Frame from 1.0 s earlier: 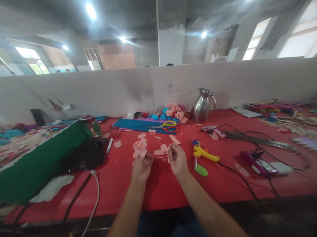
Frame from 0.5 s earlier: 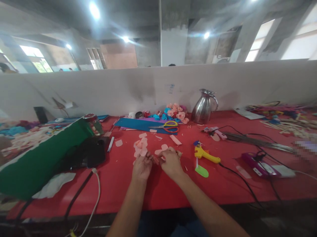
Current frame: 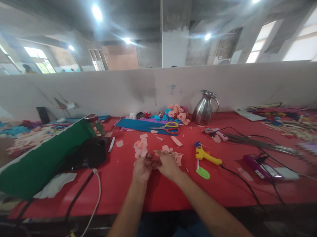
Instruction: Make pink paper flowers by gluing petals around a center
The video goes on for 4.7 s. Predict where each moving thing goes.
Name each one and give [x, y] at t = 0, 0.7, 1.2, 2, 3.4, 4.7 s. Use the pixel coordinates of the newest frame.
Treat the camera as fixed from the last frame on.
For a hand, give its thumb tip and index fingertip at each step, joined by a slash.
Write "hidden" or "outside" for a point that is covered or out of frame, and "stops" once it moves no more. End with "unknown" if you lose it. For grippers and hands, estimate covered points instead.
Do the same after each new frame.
pink paper flower: [141, 148] [143, 151] [143, 149] [157, 146] [158, 145] [157, 151]
narrow pink paper petal: hidden [155, 169] [155, 176] stops
left hand: [146, 150]/[145, 153] [149, 152]/[148, 153] [147, 152]/[142, 154] [158, 153]/[157, 151] [155, 153]/[155, 150] [155, 155]/[153, 150]
right hand: [155, 164]/[152, 152] [156, 157]/[153, 159] [175, 144]/[172, 136] [158, 152]/[156, 150] [159, 153]/[157, 151] [161, 153]/[157, 152]

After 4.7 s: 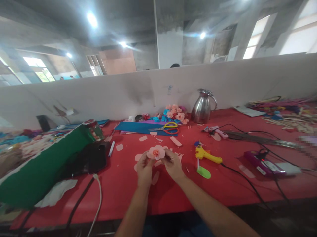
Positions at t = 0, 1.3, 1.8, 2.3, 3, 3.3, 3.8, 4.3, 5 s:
pink paper flower: [156, 153] hidden [140, 144] [147, 146] [148, 147] stops
yellow hot glue gun: [205, 154] [205, 154] [205, 154] [205, 154] [195, 146] [172, 155] [167, 157] stops
right hand: [160, 155]/[156, 154] [150, 173]/[144, 170] unknown

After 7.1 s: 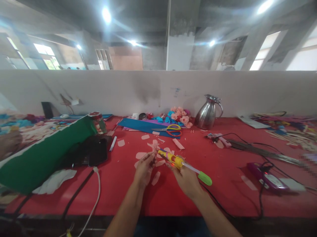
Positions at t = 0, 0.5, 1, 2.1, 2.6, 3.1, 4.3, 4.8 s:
pink paper flower: [154, 146] [154, 146] [154, 146] [153, 145] [153, 146] [138, 143] [131, 152] [127, 142]
yellow hot glue gun: [173, 159] [172, 159] [171, 158] [171, 159] [172, 160] [189, 152] [208, 160] [208, 160]
pink paper petal: [136, 165] [136, 165] [136, 165] [136, 165] [136, 165] hidden [139, 166] [146, 163]
left hand: [155, 155]/[155, 154] [155, 155]/[155, 154] [155, 155]/[156, 154] [155, 155]/[155, 155] [155, 154]/[154, 154] [143, 151]/[142, 150] [136, 156]/[134, 155] [134, 148]/[130, 148]
right hand: [171, 164]/[170, 163] [169, 163]/[169, 161] [169, 162]/[169, 161] [169, 163]/[168, 162] [171, 165]/[170, 164] [187, 156]/[186, 155] [146, 164]/[146, 162] [148, 160]/[148, 162]

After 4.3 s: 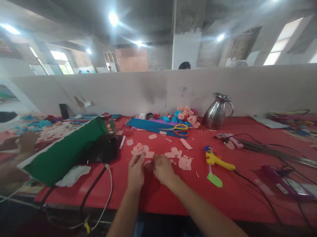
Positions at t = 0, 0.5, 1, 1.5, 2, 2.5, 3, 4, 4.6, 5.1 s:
pink paper flower: [140, 150] [136, 141] [151, 140] [154, 143] [157, 143] [162, 146] [163, 146] [164, 148] [165, 148] [161, 144]
pink paper petal: [148, 164] [154, 161] [165, 148] [166, 147] [164, 151] hidden hidden hidden hidden hidden
left hand: [145, 155]/[143, 154] [142, 147]/[139, 147] [156, 148]/[154, 147] [158, 151]/[157, 149] [160, 151]/[158, 149] [165, 154]/[163, 152] [166, 153]/[165, 152] [162, 152]/[163, 150] [162, 154]/[165, 153] [163, 151]/[164, 150]
right hand: [155, 163]/[154, 161] [156, 159]/[156, 161] [168, 149]/[169, 151] [170, 147]/[170, 150] [167, 152]/[168, 150] [166, 150]/[169, 152] [167, 150]/[171, 151] [167, 151]/[165, 147] [166, 152]/[164, 147] [167, 149]/[165, 146]

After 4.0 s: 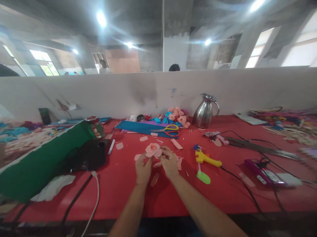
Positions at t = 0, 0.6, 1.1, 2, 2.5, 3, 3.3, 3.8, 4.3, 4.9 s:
pink paper flower: [154, 150] [154, 151] [151, 147] [154, 148] [154, 151] [145, 148] [146, 148] [149, 147] [150, 152] [156, 154]
right hand: [157, 153]/[154, 149] [156, 154]/[153, 149] [156, 152]/[154, 148] [157, 152]/[157, 149] [162, 148]/[160, 150] [153, 156]/[151, 154] [153, 156]/[150, 154] [153, 154]/[150, 154] [152, 156]/[150, 156] [166, 147]/[162, 149]

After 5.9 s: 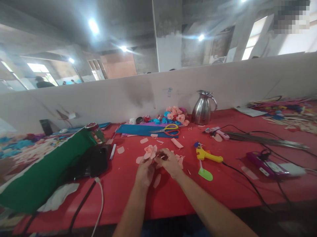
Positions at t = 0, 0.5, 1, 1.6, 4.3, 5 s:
pink paper flower: [151, 152] [150, 151] [150, 151] [149, 151] [155, 148] [156, 148]
left hand: [154, 156]/[153, 148] [152, 154]/[151, 152] [153, 154]/[152, 150] [153, 155]/[153, 153] stops
right hand: [155, 159]/[155, 155] [155, 160]/[152, 159] stops

